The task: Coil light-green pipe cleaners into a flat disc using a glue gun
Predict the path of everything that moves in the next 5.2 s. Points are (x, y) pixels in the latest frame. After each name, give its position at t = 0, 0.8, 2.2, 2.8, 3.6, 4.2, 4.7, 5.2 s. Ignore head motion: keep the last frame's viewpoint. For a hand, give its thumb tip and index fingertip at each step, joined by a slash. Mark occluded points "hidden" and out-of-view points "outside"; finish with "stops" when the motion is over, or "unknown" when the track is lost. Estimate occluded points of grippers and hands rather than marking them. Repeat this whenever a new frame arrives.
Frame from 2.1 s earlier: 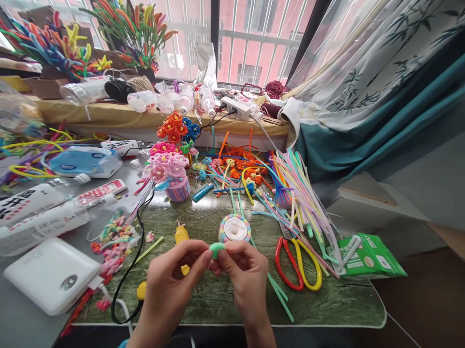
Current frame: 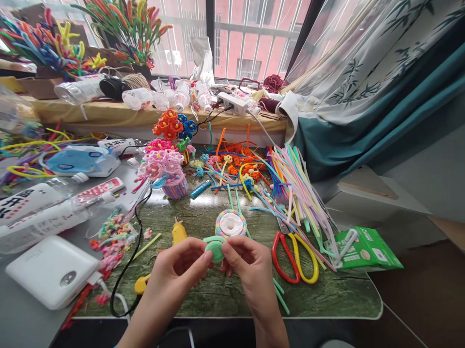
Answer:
yellow glue gun: (179, 238) (179, 238) (179, 238) (179, 238) (179, 238) (178, 251) (178, 250) (179, 241)
left hand: (219, 253)/(214, 257) (219, 253)/(215, 254) (209, 250)/(208, 255) (210, 255)/(207, 263) (210, 255)/(204, 269) (161, 275)/(163, 253) (158, 273)/(166, 252) (206, 262)/(209, 268)
right hand: (219, 245)/(218, 251) (220, 247)/(220, 250) (213, 253)/(214, 255) (206, 265)/(213, 259) (214, 254)/(213, 262) (216, 260)/(221, 267) (210, 268)/(216, 263) (207, 259)/(213, 256)

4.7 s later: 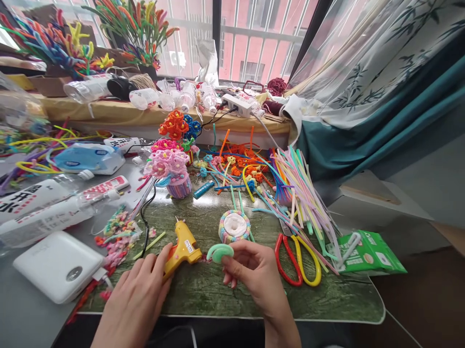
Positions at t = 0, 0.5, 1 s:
yellow glue gun: (182, 248) (185, 239) (185, 239)
left hand: (162, 271)/(169, 250) (211, 261)/(214, 266) (211, 252)/(212, 265)

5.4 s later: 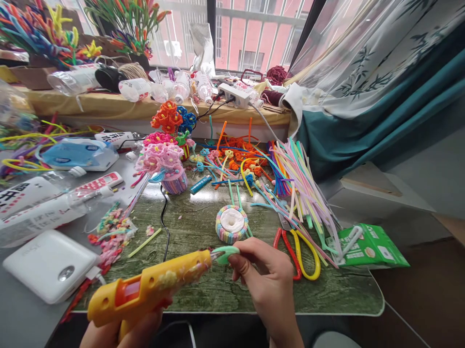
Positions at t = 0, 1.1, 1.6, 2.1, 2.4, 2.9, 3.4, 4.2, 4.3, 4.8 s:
light-green pipe cleaner coil: (225, 253) (231, 251) (232, 250) (234, 237) (226, 244) (217, 248) (217, 247) (216, 243) (215, 243) (208, 246)
yellow glue gun: hidden hidden hidden (179, 278) (195, 265) stops
right hand: (228, 253)/(228, 265) (232, 249)/(231, 257) (234, 247)/(230, 254) (238, 236)/(234, 242) (229, 246)/(233, 255) (219, 251)/(222, 257) (220, 247)/(225, 256) (219, 242)/(227, 258) (218, 243)/(225, 259) (218, 251)/(218, 245)

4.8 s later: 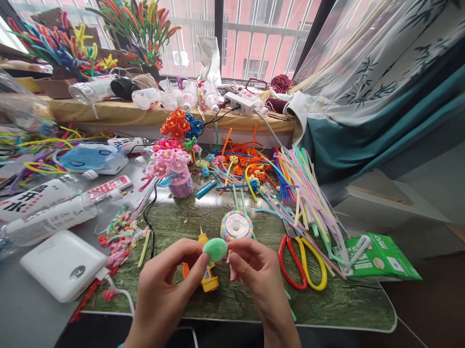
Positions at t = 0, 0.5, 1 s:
left hand: (208, 257)/(210, 262) (196, 292)/(219, 273) (220, 258)/(221, 265)
right hand: (225, 256)/(224, 249) (222, 263)/(225, 244) (225, 258)/(227, 260)

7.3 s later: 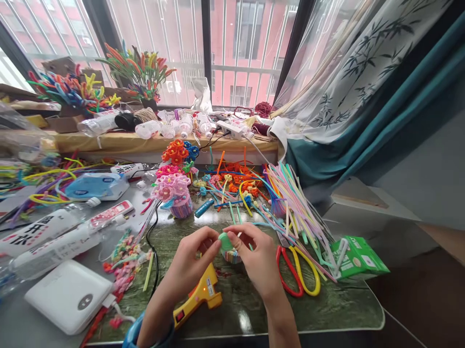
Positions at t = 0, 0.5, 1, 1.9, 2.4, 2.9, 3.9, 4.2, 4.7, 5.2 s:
light-green pipe cleaner coil: (226, 242) (223, 228) (222, 226) (216, 229) (212, 233) stops
left hand: (223, 241)/(220, 251) (221, 226)/(220, 235) (217, 225)/(217, 234) (214, 230)/(213, 237) (211, 232)/(208, 241) (211, 232)/(208, 246) (216, 233)/(212, 245) stops
right hand: (227, 233)/(222, 235) (219, 226)/(226, 229) (223, 230)/(223, 226) (221, 222)/(222, 229) (227, 224)/(224, 227) (234, 219)/(239, 226) (216, 234)/(222, 238) (222, 231)/(225, 240) (233, 220)/(235, 232) (222, 231)/(220, 236)

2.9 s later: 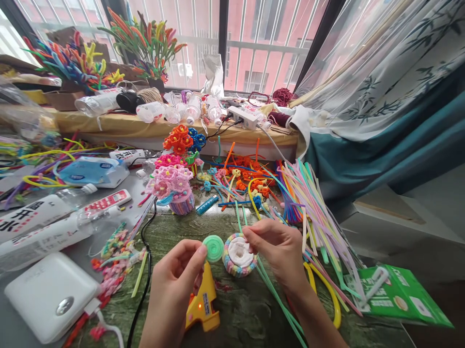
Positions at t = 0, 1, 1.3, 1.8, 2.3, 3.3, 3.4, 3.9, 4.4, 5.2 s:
right hand: (242, 231)/(248, 239) (218, 248)/(224, 251) (226, 242)/(229, 253) (239, 229)/(242, 245) (225, 243)/(223, 249) (229, 244)/(225, 249) (228, 246)/(224, 251) (227, 245)/(226, 253) (227, 245)/(226, 259) (226, 250)/(222, 255)

